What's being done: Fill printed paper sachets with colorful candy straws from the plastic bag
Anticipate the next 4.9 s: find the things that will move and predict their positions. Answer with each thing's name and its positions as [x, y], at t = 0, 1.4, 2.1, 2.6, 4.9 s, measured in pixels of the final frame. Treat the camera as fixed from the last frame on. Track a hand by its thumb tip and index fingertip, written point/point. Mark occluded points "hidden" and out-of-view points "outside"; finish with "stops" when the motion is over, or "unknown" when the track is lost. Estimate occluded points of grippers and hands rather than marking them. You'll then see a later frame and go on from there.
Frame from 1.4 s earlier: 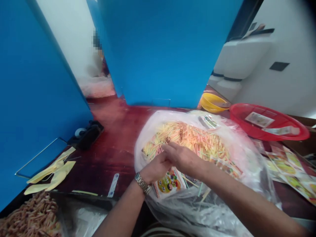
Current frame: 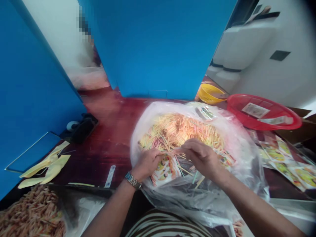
printed paper sachet: [165, 169] [165, 167] [218, 167] hidden hidden
bunch of candy straws: hidden hidden hidden [150, 139] [178, 147]
left hand: [164, 156]/[162, 162] [165, 160]/[169, 160] [170, 170]/[172, 170] [171, 177]/[168, 179] unknown
right hand: [183, 152]/[179, 155] [174, 162]/[167, 164] [225, 163]/[217, 153] [157, 150]/[153, 148] [182, 156]/[180, 161]

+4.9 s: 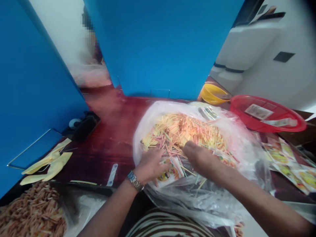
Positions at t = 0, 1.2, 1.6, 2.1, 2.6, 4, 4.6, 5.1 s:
printed paper sachet: hidden [170, 168] [182, 166] [216, 183] stops
bunch of candy straws: hidden hidden hidden hidden hidden [160, 136] [157, 134] [168, 141]
right hand: [186, 155]/[183, 160] [184, 162]/[174, 163] [200, 169]/[192, 152] [193, 154]/[191, 153] unknown

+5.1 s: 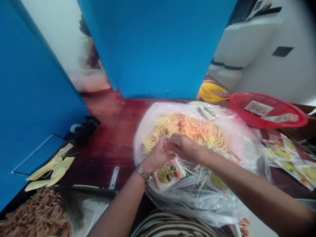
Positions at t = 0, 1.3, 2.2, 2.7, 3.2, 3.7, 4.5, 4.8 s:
printed paper sachet: [168, 174] [169, 171] [168, 168] [168, 170] [166, 162] [209, 177] hidden hidden
bunch of candy straws: [168, 142] [176, 156] hidden hidden hidden hidden hidden hidden
left hand: [178, 155]/[174, 145] [169, 161]/[169, 163] [166, 160]/[170, 161] [167, 160]/[172, 159] [161, 156]/[167, 153] [176, 165]/[179, 159] [160, 166]/[159, 170] [159, 167]/[157, 174]
right hand: [172, 145]/[172, 150] [183, 156]/[182, 160] [186, 155]/[178, 153] [185, 165]/[167, 161] [199, 158]/[181, 137] [215, 170]/[203, 158] [158, 146]/[156, 145] [151, 144]/[151, 143]

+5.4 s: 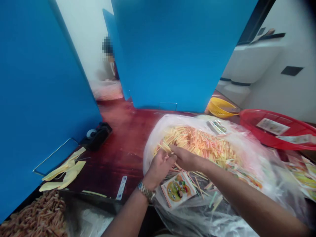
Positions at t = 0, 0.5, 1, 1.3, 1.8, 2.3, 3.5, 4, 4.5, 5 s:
printed paper sachet: [178, 190] [178, 190] [178, 190] [178, 190] [178, 190] [178, 190] [176, 182] [178, 181] [181, 179] [228, 190]
bunch of candy straws: [165, 148] [152, 149] [152, 156] [154, 155] [163, 155] [189, 162] [189, 164] hidden hidden hidden
left hand: [174, 156]/[174, 151] [158, 143]/[162, 147] [160, 152]/[159, 158] [162, 153]/[163, 157] [171, 160]/[171, 160] [186, 178]/[181, 166] [178, 171]/[174, 176] [176, 172]/[177, 177] [174, 174]/[180, 169] [179, 181]/[184, 178]
right hand: [173, 156]/[170, 157] [171, 160]/[172, 164] [176, 156]/[175, 158] [172, 152]/[173, 156] [171, 152]/[169, 154] [191, 167]/[192, 176] [199, 163]/[196, 163] [198, 165]/[190, 162] [206, 180]/[191, 167] [244, 193]/[232, 176]

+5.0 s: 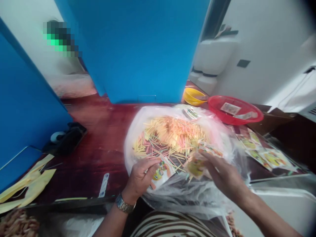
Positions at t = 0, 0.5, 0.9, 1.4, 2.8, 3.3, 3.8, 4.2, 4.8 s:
bunch of candy straws: hidden hidden [147, 128] [153, 130] [140, 145] [152, 145] [160, 157] [172, 153] [165, 150]
right hand: [207, 163]/[199, 152] [155, 137]/[156, 139] [151, 132]/[149, 131] [156, 136]/[155, 138] [178, 136]/[179, 138] [171, 155]/[168, 139] [165, 165]/[164, 173] [175, 156]/[173, 161] [174, 150]/[170, 150]

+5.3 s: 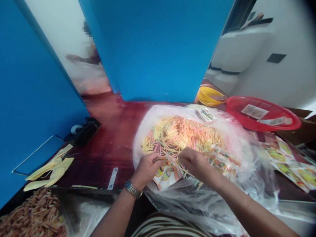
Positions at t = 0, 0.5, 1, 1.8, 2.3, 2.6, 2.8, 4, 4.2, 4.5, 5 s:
printed paper sachet: [165, 171] [166, 169] [167, 162] [203, 173] [203, 173] [203, 173] [203, 173] [203, 173] hidden hidden hidden
bunch of candy straws: hidden hidden hidden hidden [152, 132] [161, 133] [158, 141] [184, 146] [183, 159] [172, 160] [174, 154]
left hand: [165, 161]/[164, 164] [165, 161]/[169, 162] [159, 161]/[164, 154] [151, 152]/[150, 157] [151, 158]/[153, 159] [160, 143]/[162, 139] [166, 141]/[170, 141] [169, 160]/[165, 149] [167, 169]/[163, 166] [165, 164]/[165, 162] [167, 160]/[164, 166]
right hand: [180, 158]/[182, 166] [179, 157]/[171, 159] [184, 156]/[178, 150] [188, 149]/[187, 149] [156, 134]/[157, 135] [163, 142]/[162, 142] [163, 157]/[160, 152] [185, 151]/[186, 160] [190, 161]/[188, 168] [177, 161]/[177, 168] [186, 155]/[181, 156]

